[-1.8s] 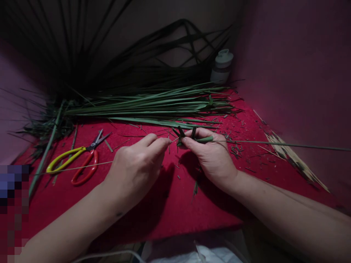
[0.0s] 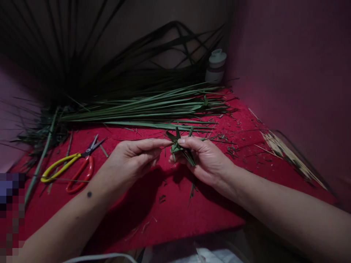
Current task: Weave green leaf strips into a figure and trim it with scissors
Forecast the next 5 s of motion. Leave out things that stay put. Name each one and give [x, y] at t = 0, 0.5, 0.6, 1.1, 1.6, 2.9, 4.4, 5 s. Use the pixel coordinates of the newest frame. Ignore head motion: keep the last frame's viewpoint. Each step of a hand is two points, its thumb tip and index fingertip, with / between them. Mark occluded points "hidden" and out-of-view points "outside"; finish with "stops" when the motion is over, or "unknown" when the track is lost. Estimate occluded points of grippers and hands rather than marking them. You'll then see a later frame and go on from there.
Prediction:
woven green leaf figure: [179, 145] [177, 147] [177, 147] [178, 146] [178, 145] [176, 146] [173, 151] [172, 147]
long thin green leaf strip: [90, 181] [92, 179] [95, 178] [101, 174] [105, 174] [101, 176] hidden hidden
left hand: [162, 153]/[170, 144] [166, 153]/[170, 147] [163, 154]/[169, 146] [162, 157]/[170, 147] [159, 162]/[171, 145] [163, 158]/[173, 150] [163, 153]/[160, 160] [162, 153]/[162, 156]
right hand: [178, 142]/[183, 143] [176, 145]/[181, 146] [176, 144]/[180, 144] [177, 145]/[179, 143] [178, 144]/[180, 143] [176, 145]/[177, 147] [174, 146]/[175, 150] [178, 142]/[186, 139]

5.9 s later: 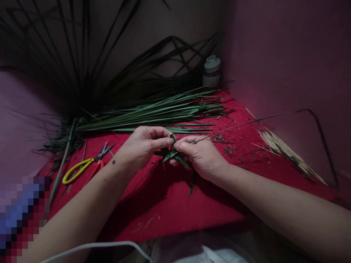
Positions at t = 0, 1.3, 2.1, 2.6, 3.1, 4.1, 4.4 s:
woven green leaf figure: [173, 152] [172, 150] [171, 150] [173, 149] [176, 146] stops
left hand: [177, 142]/[175, 142] [173, 139]/[172, 142] [177, 142]/[171, 147] [174, 140]/[173, 143] [168, 156]/[164, 155] [166, 156]/[167, 157] [166, 158]/[168, 157]
right hand: [173, 145]/[177, 150] [172, 144]/[174, 147] [170, 148]/[177, 149] [174, 144]/[175, 146] [177, 140]/[180, 141] stops

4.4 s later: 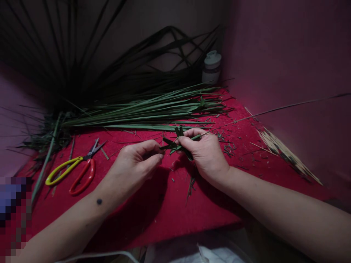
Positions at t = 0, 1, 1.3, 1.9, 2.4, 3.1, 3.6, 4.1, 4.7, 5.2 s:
woven green leaf figure: [178, 145] [177, 144] [177, 145] [176, 143] [174, 144] [173, 145] [172, 148] [171, 149] [169, 150] [174, 151]
left hand: [164, 157]/[166, 157] [164, 158]/[167, 160] [168, 158]/[166, 162] [161, 154]/[164, 154] [155, 153]/[162, 151] [160, 151]/[159, 151] [160, 154]/[159, 151] [161, 153]/[159, 154] [168, 151]/[166, 148] [175, 151]/[168, 153]
right hand: [178, 138]/[181, 137] [179, 140]/[179, 140] [181, 142]/[179, 145] [178, 137]/[177, 139] [175, 138]/[179, 140] [177, 139]/[179, 139] [175, 141]/[178, 143] [172, 143]/[176, 145] [171, 146]/[172, 148] [174, 144]/[178, 146]

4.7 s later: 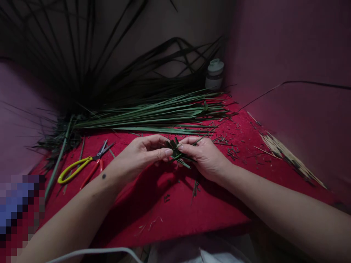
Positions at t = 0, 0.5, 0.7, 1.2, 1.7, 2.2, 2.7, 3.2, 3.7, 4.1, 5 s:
left hand: [176, 152]/[173, 150] [181, 152]/[174, 154] [183, 148]/[179, 151] [182, 149]/[180, 147] [180, 150]/[180, 152] [176, 152]/[180, 155] [179, 152]/[181, 152] [177, 150]/[179, 150] [177, 150]/[177, 150] [177, 152]/[176, 151] [176, 152]/[173, 151]

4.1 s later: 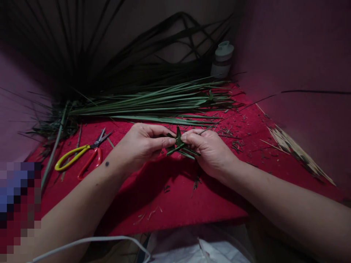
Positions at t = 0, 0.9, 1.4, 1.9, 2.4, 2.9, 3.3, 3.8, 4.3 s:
woven green leaf figure: [179, 142] [178, 144] [181, 139] [184, 138] [188, 134] [186, 141] [183, 136] stops
left hand: [178, 142]/[177, 141] [178, 142]/[174, 141] [170, 147]/[168, 152] [176, 150]/[170, 155] [170, 150]/[162, 155] [184, 145]/[177, 143] [179, 129]/[174, 135] [177, 129]/[173, 137] [179, 135]/[174, 132]
right hand: [183, 141]/[185, 144] [180, 141]/[184, 141] [185, 135]/[189, 125] [182, 139]/[187, 141] [183, 137]/[188, 139] [181, 144]/[184, 144] [181, 148]/[180, 141] [183, 146]/[183, 140] [182, 139]/[184, 139]

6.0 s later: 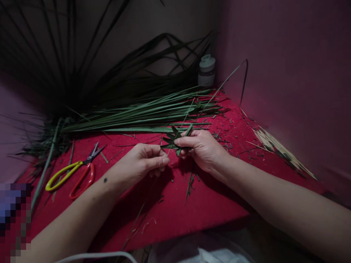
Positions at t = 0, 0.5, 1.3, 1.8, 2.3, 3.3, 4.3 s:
woven green leaf figure: [177, 140] [183, 132] [171, 148] [171, 146] [173, 145] [175, 142] [173, 145]
long thin green leaf strip: [151, 187] [158, 170] [163, 166] [174, 134] [188, 110] [195, 96] [196, 93]
left hand: [171, 160]/[166, 166] [168, 168]/[159, 173] [170, 164]/[166, 164] [169, 164]/[166, 165] [170, 163]/[167, 165] [170, 168]/[162, 172] [170, 167]/[164, 170]
right hand: [174, 143]/[181, 142] [181, 132]/[189, 131] [171, 148]/[176, 147] [170, 148]/[176, 147] [171, 148]/[176, 147] [174, 145]/[179, 144] [172, 148]/[177, 147]

